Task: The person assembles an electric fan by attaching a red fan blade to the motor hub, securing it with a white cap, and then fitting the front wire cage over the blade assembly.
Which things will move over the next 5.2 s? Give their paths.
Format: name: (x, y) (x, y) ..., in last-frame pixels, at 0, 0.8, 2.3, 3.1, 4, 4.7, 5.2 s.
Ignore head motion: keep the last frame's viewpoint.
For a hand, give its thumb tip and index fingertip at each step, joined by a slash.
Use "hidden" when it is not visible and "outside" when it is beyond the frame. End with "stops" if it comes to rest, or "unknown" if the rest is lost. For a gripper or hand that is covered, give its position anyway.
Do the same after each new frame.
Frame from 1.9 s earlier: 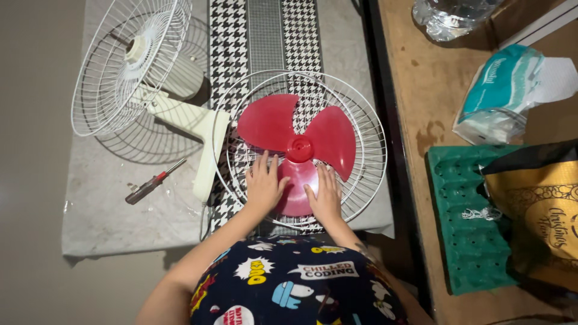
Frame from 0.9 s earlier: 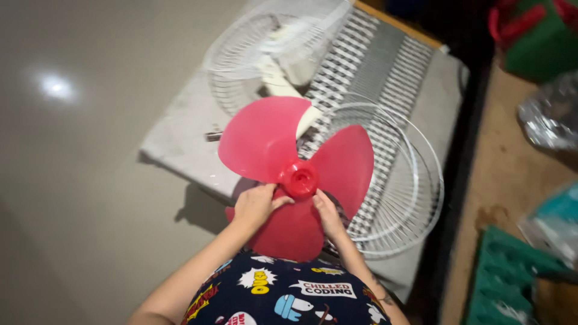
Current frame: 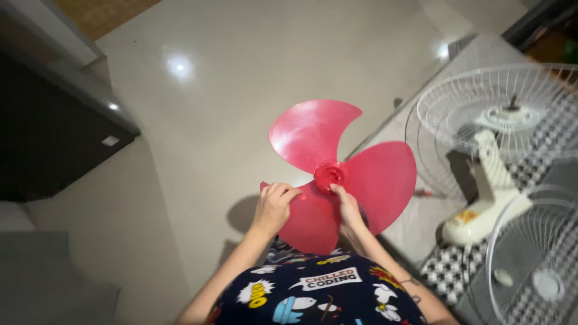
red three-blade fan propeller: (331, 176) (340, 51) (504, 77) (518, 83) (506, 83) (512, 48) (519, 31)
left hand: (288, 199)/(299, 193) (309, 55)/(317, 48) (490, 78)/(481, 80) (507, 82)/(493, 85) (486, 82)/(478, 86) (506, 37)/(513, 50) (527, 27)/(540, 29)
right hand: (335, 186)/(326, 188) (336, 68)/(331, 72) (484, 84)/(480, 88) (496, 91)/(489, 96) (485, 84)/(488, 92) (469, 62)/(494, 74) (465, 60)/(479, 76)

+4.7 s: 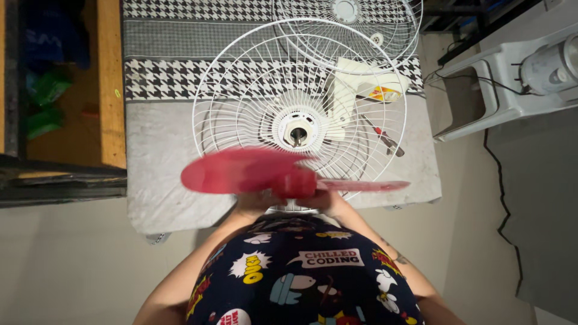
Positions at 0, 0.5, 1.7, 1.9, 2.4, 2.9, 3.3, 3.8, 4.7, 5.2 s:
red three-blade fan propeller: (294, 181) (274, 194) (301, 205) (307, 179) (302, 150) (301, 145) (299, 150) (300, 148) (300, 148) (290, 144)
left hand: (287, 199)/(287, 178) (256, 191)/(248, 178) (286, 215)/(284, 195) (302, 197)/(301, 171) (292, 163)/(293, 150) (291, 158)/(290, 144) (289, 162)/(288, 153) (289, 158)/(291, 141) (257, 129)/(260, 126) (268, 153)/(264, 135)
right hand: (300, 204)/(293, 170) (320, 208)/(319, 179) (307, 202)/(301, 191) (305, 193)/(301, 181) (307, 165)/(300, 160) (306, 160)/(302, 157) (303, 165)/(302, 160) (303, 163)/(296, 159) (299, 165)/(308, 162) (268, 149)/(273, 119)

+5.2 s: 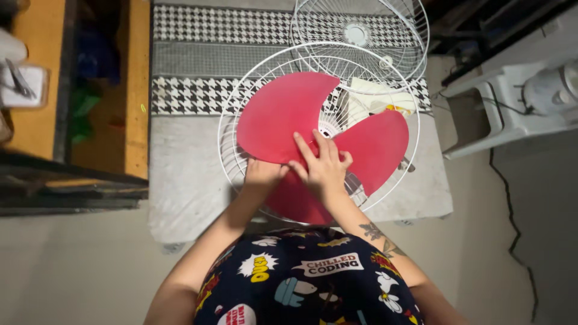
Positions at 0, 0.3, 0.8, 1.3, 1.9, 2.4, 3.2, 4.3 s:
red three-blade fan propeller: (312, 157) (314, 154) (318, 147) (314, 147) (316, 148) (318, 155) (325, 146) (325, 146)
left hand: (288, 166)/(284, 148) (266, 188)/(262, 178) (305, 104)/(287, 60) (315, 87)/(289, 45) (312, 90)/(287, 42) (316, 89)/(287, 42) (300, 197)/(310, 177) (476, 311)/(497, 289)
right hand: (291, 161)/(297, 133) (295, 151)/(303, 126) (301, 150)/(305, 125) (304, 143)/(310, 121) (303, 164)/(319, 129) (303, 167)/(325, 137) (309, 201)/(331, 181) (475, 312)/(514, 310)

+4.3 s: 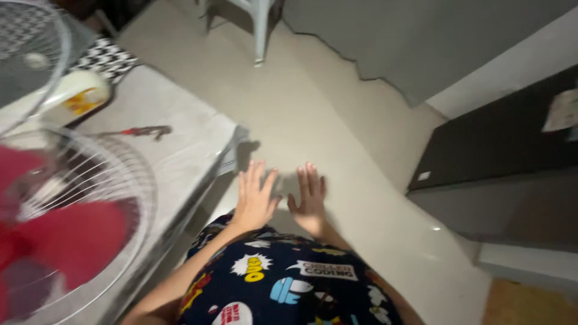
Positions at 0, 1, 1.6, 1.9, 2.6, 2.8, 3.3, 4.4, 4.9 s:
small round white cap: (36, 60) (36, 60) (36, 60) (36, 60) (36, 60) (38, 59) (32, 30) (265, 137) (262, 230)
left hand: (280, 199)/(274, 170) (257, 33)/(237, 12) outside outside (50, 8)/(21, 27) (43, 8)/(18, 25) (15, 0)/(4, 12) (275, 139)/(264, 138) (276, 238)/(272, 233)
right hand: (290, 196)/(301, 169) (267, 30)/(259, 0) outside outside (39, 40)/(20, 47) (41, 53)/(24, 58) (35, 24)/(24, 36) (278, 115)/(268, 132) (272, 226)/(267, 239)

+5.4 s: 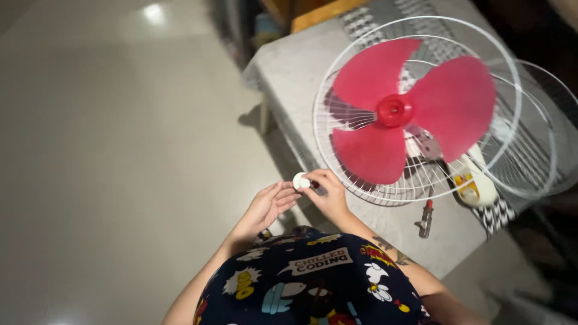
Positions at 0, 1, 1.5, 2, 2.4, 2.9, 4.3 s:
red three-blade fan propeller: (395, 111) (395, 111) (395, 111) (395, 111) (395, 111) (393, 115) (389, 123)
small round white cap: (302, 181) (394, 106) (396, 98) (397, 95) (393, 106) (392, 109) (386, 119)
left hand: (279, 183)/(293, 185) (372, 97)/(408, 70) (418, 55)/(434, 50) (424, 40)/outside (416, 43)/(448, 6) (416, 48)/(441, 18) (409, 56)/(414, 31)
right hand: (302, 188)/(306, 176) (390, 106)/(401, 100) (392, 97)/(403, 90) (390, 93)/(402, 89) (389, 99)/(397, 104) (394, 99)/(397, 110) (384, 118)/(386, 121)

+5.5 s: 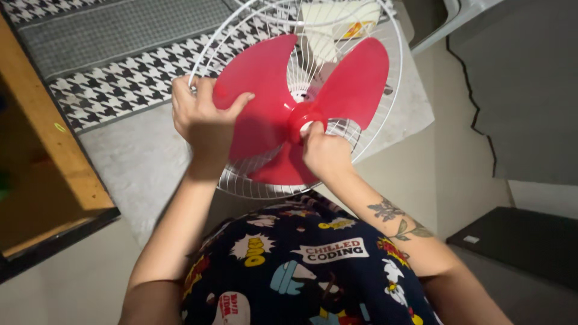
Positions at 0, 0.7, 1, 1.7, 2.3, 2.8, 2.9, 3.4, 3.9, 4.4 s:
small round white cap: (309, 129) (309, 131) (311, 132) (334, 144) (347, 148) (356, 176) (355, 166) (311, 131) stops
right hand: (308, 135)/(317, 134) (311, 142)/(321, 130) (308, 135)/(321, 139) (330, 149)/(330, 135) (337, 155)/(344, 139) (342, 177)/(350, 158) (345, 169)/(344, 153) (306, 137)/(320, 136) (309, 136)/(320, 137) (317, 140)/(320, 125)

